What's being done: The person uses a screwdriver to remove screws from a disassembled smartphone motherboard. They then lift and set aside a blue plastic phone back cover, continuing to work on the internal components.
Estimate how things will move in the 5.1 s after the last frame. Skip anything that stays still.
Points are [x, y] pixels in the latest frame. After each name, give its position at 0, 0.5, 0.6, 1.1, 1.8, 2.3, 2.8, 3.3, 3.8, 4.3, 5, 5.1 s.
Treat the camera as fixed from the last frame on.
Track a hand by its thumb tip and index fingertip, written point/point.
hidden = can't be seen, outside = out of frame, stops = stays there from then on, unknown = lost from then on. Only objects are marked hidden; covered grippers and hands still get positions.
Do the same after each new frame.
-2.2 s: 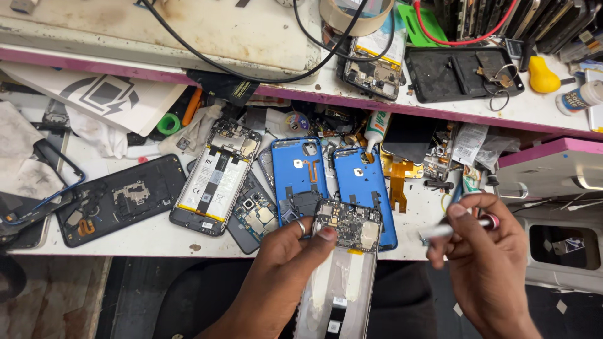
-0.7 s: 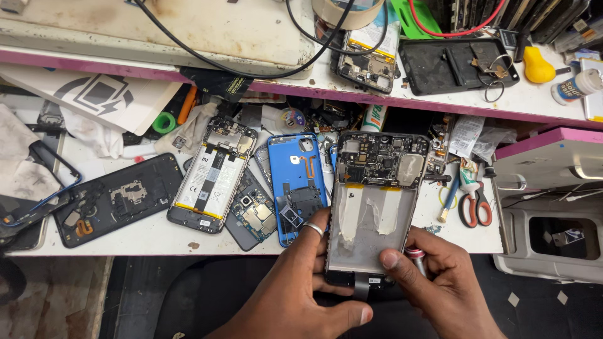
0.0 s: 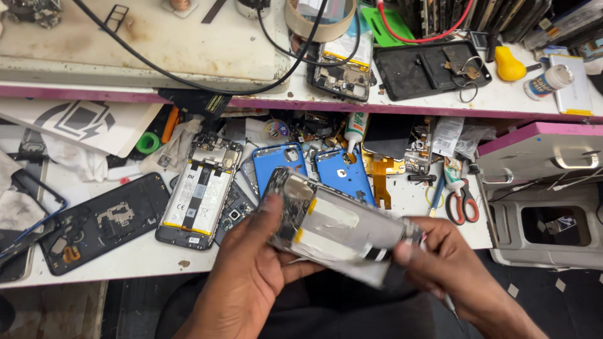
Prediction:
opened smartphone frame with motherboard and empty battery bay: [339, 230] [364, 229] [363, 227] [377, 198] [336, 302] [317, 295] [315, 292] [316, 299] [289, 278] [284, 278] [284, 274] [283, 273]
silver precision screwdriver with red cap: [441, 294] [450, 275] [452, 275] [454, 271] [419, 299] [455, 248] [495, 230] [460, 238] [464, 216] [415, 191] [404, 197] [403, 197]
left hand: [267, 203]/[309, 204] [260, 196]/[316, 207] [252, 195]/[314, 204] [198, 177]/[280, 186] [313, 232]/[380, 255] [291, 218]/[360, 257] [320, 243]/[348, 244] [329, 252]/[344, 234] [301, 228]/[318, 227] [298, 224]/[307, 223] stops
right hand: [401, 249]/[393, 249] [429, 200]/[413, 223] [430, 198]/[414, 220] [445, 190]/[431, 216] [388, 227]/[374, 260] [479, 215]/[477, 209] [472, 210]/[477, 223] [455, 221]/[501, 227] [456, 208]/[497, 207] [412, 195]/[419, 188] [404, 195]/[409, 186] [403, 196]/[409, 186]

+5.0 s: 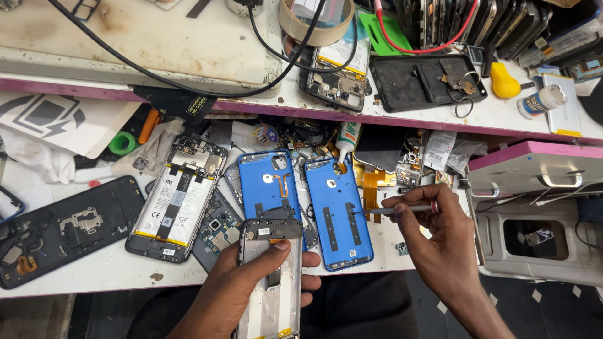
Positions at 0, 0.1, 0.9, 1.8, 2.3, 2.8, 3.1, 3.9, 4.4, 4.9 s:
opened smartphone frame with motherboard and empty battery bay: [270, 292] [270, 291] [281, 303] [300, 249] [322, 271] [318, 311] [309, 308] [290, 306] [283, 307] [284, 306]
silver precision screwdriver with red cap: [400, 210] [399, 210] [424, 228] [448, 224] [446, 234] [427, 257] [424, 257] [426, 257] [421, 265] [424, 271]
left hand: [287, 236]/[301, 236] [286, 236]/[300, 237] [283, 241]/[310, 245] [250, 236]/[262, 228] [324, 315]/[316, 242] [316, 334]/[330, 274] [320, 318]/[335, 275] [323, 305]/[322, 276] [318, 300]/[314, 267] [318, 297]/[313, 274]
right hand: [400, 209]/[406, 199] [400, 209]/[406, 199] [429, 224]/[434, 211] [468, 216]/[471, 203] [467, 227]/[467, 210] [444, 249]/[442, 233] [440, 253]/[444, 236] [439, 253]/[447, 237] [429, 256]/[445, 245] [429, 259]/[451, 245]

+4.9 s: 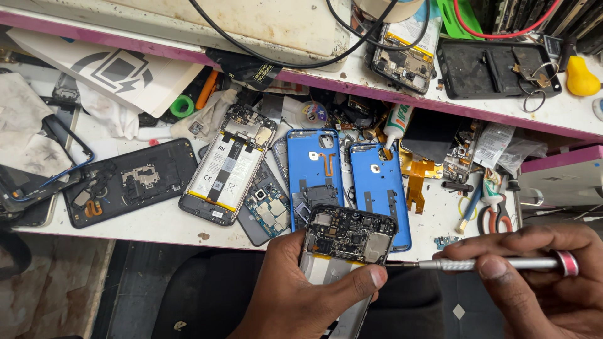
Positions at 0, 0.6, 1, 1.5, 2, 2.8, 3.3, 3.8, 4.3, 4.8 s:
silver precision screwdriver with red cap: [485, 265] [491, 267] [486, 266] [478, 254] [473, 251] [468, 249] [463, 247] stops
right hand: [493, 253]/[522, 242] [501, 256]/[529, 234] [493, 252]/[504, 243] [490, 244]/[507, 233] [488, 241]/[499, 230] [481, 240]/[488, 226] [481, 235]/[483, 223] [486, 235]/[491, 217] [483, 236]/[489, 221] [480, 234]/[485, 218]

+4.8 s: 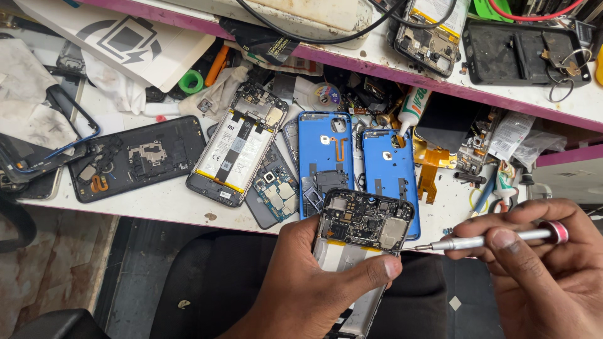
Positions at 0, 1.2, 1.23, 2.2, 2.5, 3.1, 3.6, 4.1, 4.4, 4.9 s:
silver precision screwdriver with red cap: [486, 241] [482, 236] [482, 237] [462, 251] [477, 244] [474, 234] [474, 231] [473, 232] [473, 231] [474, 246]
left hand: [394, 265]/[389, 235] [378, 269]/[374, 241] [377, 268]/[373, 241] [375, 269]/[374, 245] [376, 269]/[375, 245] [375, 262]/[377, 240] [375, 262]/[375, 240] [375, 261]/[376, 241] [376, 259]/[375, 238] [372, 262]/[369, 255]
right hand: [505, 229]/[511, 214] [500, 227]/[513, 216] [497, 229]/[511, 218] [471, 246]/[486, 235] [488, 236]/[505, 225] [489, 223]/[495, 212] [488, 222]/[495, 210] [486, 221]/[494, 212] [486, 220]/[492, 211] [475, 237]/[508, 228]

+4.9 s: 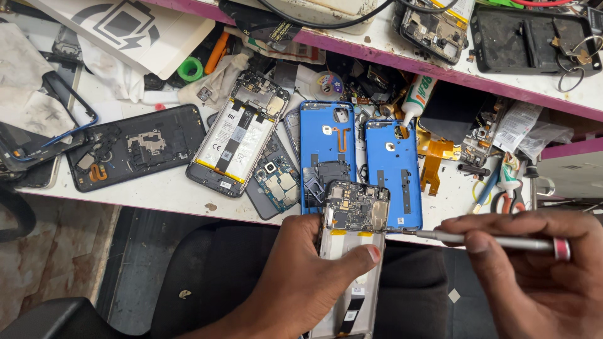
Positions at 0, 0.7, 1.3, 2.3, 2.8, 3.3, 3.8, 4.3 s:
opened smartphone frame with motherboard and empty battery bay: [350, 259] [342, 261] [340, 262] [342, 262] [336, 253] [335, 251] [330, 250] [329, 249]
silver precision screwdriver with red cap: [481, 240] [462, 249] [467, 253] [449, 254] [512, 230] [457, 175] [484, 182] [470, 186]
left hand: [373, 255]/[371, 248] [371, 249]/[369, 245] [370, 251]/[369, 242] [363, 259]/[361, 251] [362, 247]/[360, 230] [364, 242]/[355, 230] [362, 238]/[354, 226] [360, 234]/[359, 215]
right hand: [481, 231]/[516, 221] [455, 263]/[481, 226] [447, 247]/[491, 226] [431, 255]/[460, 258] [484, 219]/[508, 224] [466, 184]/[467, 177] [494, 185]/[491, 176] [481, 186]/[479, 178]

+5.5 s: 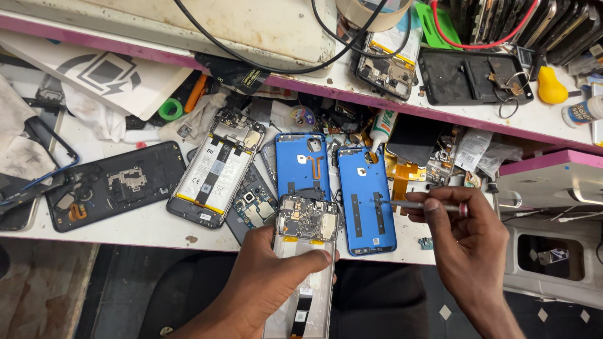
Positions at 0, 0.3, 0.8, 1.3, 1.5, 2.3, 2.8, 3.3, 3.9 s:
opened smartphone frame with motherboard and empty battery bay: [303, 268] [304, 268] [302, 269] [306, 266] [314, 273] [322, 276] [332, 285] stops
silver precision screwdriver with red cap: [424, 205] [422, 207] [421, 206] [446, 239] [443, 263] [437, 255] [410, 308] [401, 304] [418, 287]
left hand: [331, 253]/[328, 241] [332, 255]/[327, 244] [329, 255]/[332, 250] [312, 209]/[335, 234] [325, 222]/[350, 245] [335, 263]/[355, 238] [335, 277]/[349, 249] [346, 284]/[360, 257] [356, 277]/[364, 246]
right hand: [433, 203]/[433, 196] [430, 204]/[430, 197] [433, 203]/[432, 195] [470, 231]/[467, 223] [467, 249]/[465, 243] [456, 239]/[448, 226] [363, 293]/[366, 271] [359, 289]/[360, 277] [382, 271]/[377, 272]

